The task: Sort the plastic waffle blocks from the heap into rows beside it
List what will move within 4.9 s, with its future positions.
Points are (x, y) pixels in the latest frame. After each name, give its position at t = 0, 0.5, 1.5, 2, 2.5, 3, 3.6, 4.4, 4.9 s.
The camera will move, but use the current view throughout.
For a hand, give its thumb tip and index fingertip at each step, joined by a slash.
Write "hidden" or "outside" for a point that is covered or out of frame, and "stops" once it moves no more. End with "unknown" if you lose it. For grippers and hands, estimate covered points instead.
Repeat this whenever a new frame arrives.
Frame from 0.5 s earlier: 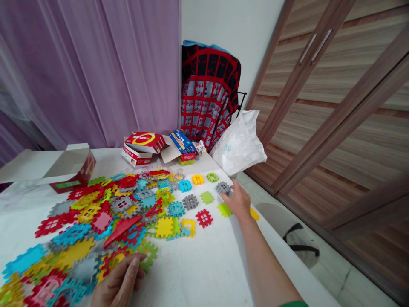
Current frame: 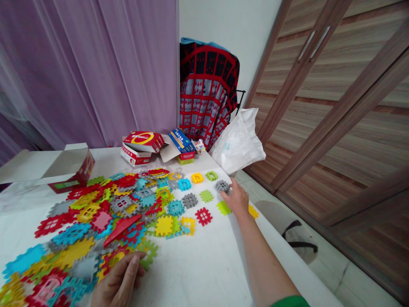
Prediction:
right hand: (223, 191)/(231, 179) (223, 191)/(231, 179) (224, 189)/(231, 180) (223, 190)/(231, 179) (226, 186)/(232, 177) (199, 198)/(197, 193) (189, 209)/(193, 200) (190, 208)/(193, 199) (193, 208)/(197, 198)

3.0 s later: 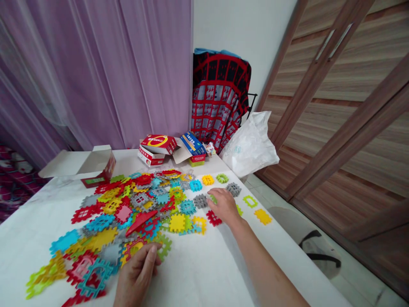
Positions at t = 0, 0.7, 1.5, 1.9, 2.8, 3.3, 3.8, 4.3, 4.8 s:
right hand: (210, 199)/(208, 194) (201, 208)/(204, 200) (201, 208)/(204, 199) (204, 207)/(208, 199) (208, 205)/(203, 203) (208, 206)/(204, 204) (208, 206)/(204, 204) (207, 205)/(205, 203) (195, 214)/(190, 210)

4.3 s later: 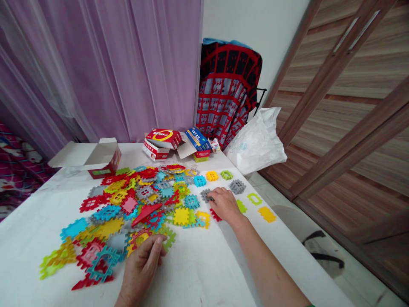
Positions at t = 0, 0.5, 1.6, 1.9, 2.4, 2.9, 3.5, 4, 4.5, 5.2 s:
light blue waffle block: (191, 202) (191, 202) (190, 203) (178, 231) (174, 240) (165, 231) (167, 232) (189, 216) (241, 202) (247, 201)
left hand: (162, 240)/(166, 242) (163, 238)/(166, 241) (162, 239)/(165, 235) (160, 240)/(162, 232) (165, 242)/(167, 238) (160, 237)/(157, 246) (164, 241)/(161, 247) (165, 242)/(165, 245) stops
right hand: (211, 200)/(208, 198) (198, 208)/(194, 205) (196, 199)/(191, 201) (180, 220)/(176, 223) (171, 228)/(168, 233) (168, 238)/(166, 219) (171, 246)/(168, 224) (189, 228)/(187, 208) (237, 205)/(242, 199) (246, 206)/(247, 194)

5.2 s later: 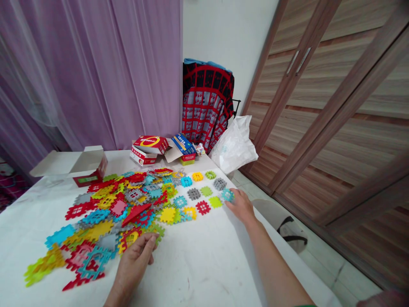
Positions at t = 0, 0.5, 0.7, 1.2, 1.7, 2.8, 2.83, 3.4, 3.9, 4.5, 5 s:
lime green solid waffle block: (177, 216) (177, 216) (177, 216) (177, 216) (177, 216) (164, 218) (163, 219) (158, 228) (159, 229) (216, 200) (215, 201)
left hand: (157, 236)/(157, 240) (158, 236)/(156, 240) (158, 236)/(155, 241) (159, 236)/(157, 240) (156, 236)/(157, 240) (154, 233)/(156, 231) (154, 233)/(156, 232) (154, 233)/(151, 240) stops
right hand: (228, 201)/(228, 190) (231, 201)/(224, 192) (232, 200)/(224, 194) (239, 198)/(232, 197) (191, 213)/(185, 212) (170, 216)/(174, 223) (170, 217)/(174, 224) (165, 228)/(164, 220) (164, 240)/(157, 219) (222, 206)/(217, 193) (221, 208)/(215, 195)

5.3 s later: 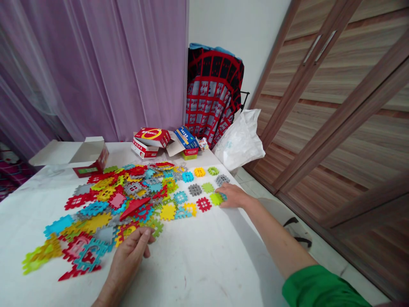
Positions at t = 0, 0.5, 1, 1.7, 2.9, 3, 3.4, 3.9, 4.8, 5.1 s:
left hand: (153, 229)/(152, 235) (153, 230)/(151, 236) (153, 230)/(153, 235) (154, 230)/(152, 236) (155, 231)/(152, 236) (155, 231)/(152, 237) (155, 232)/(152, 237) (153, 232)/(152, 236) (152, 232)/(154, 238) (152, 237)/(152, 249)
right hand: (221, 206)/(215, 193) (221, 204)/(212, 194) (223, 197)/(220, 197) (203, 211)/(199, 209) (215, 205)/(220, 198) (215, 205)/(221, 197) (215, 205)/(221, 197) (215, 204)/(220, 198) (210, 206)/(206, 199) (199, 212)/(195, 205)

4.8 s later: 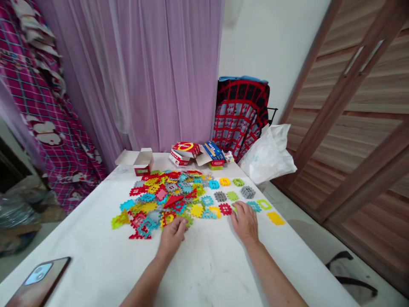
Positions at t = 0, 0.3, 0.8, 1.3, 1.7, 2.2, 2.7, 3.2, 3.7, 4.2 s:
yellow solid waffle block: (197, 210) (197, 210) (197, 210) (195, 211) (197, 209) (194, 211) (193, 211) (265, 206) (275, 216) (274, 215)
left hand: (187, 220)/(187, 227) (186, 224)/(186, 234) (183, 226)/(184, 234) (185, 225)/(183, 232) (189, 217)/(184, 216) (195, 212)/(190, 216) (194, 212)/(189, 218) (196, 214)/(193, 214) stops
right hand: (235, 211)/(232, 205) (225, 214)/(221, 208) (204, 215)/(203, 209) (194, 217)/(197, 208) (199, 216)/(200, 202) (202, 218)/(198, 203) (195, 220)/(198, 210) (262, 212)/(267, 206) (279, 223)/(284, 214) (278, 222)/(283, 213)

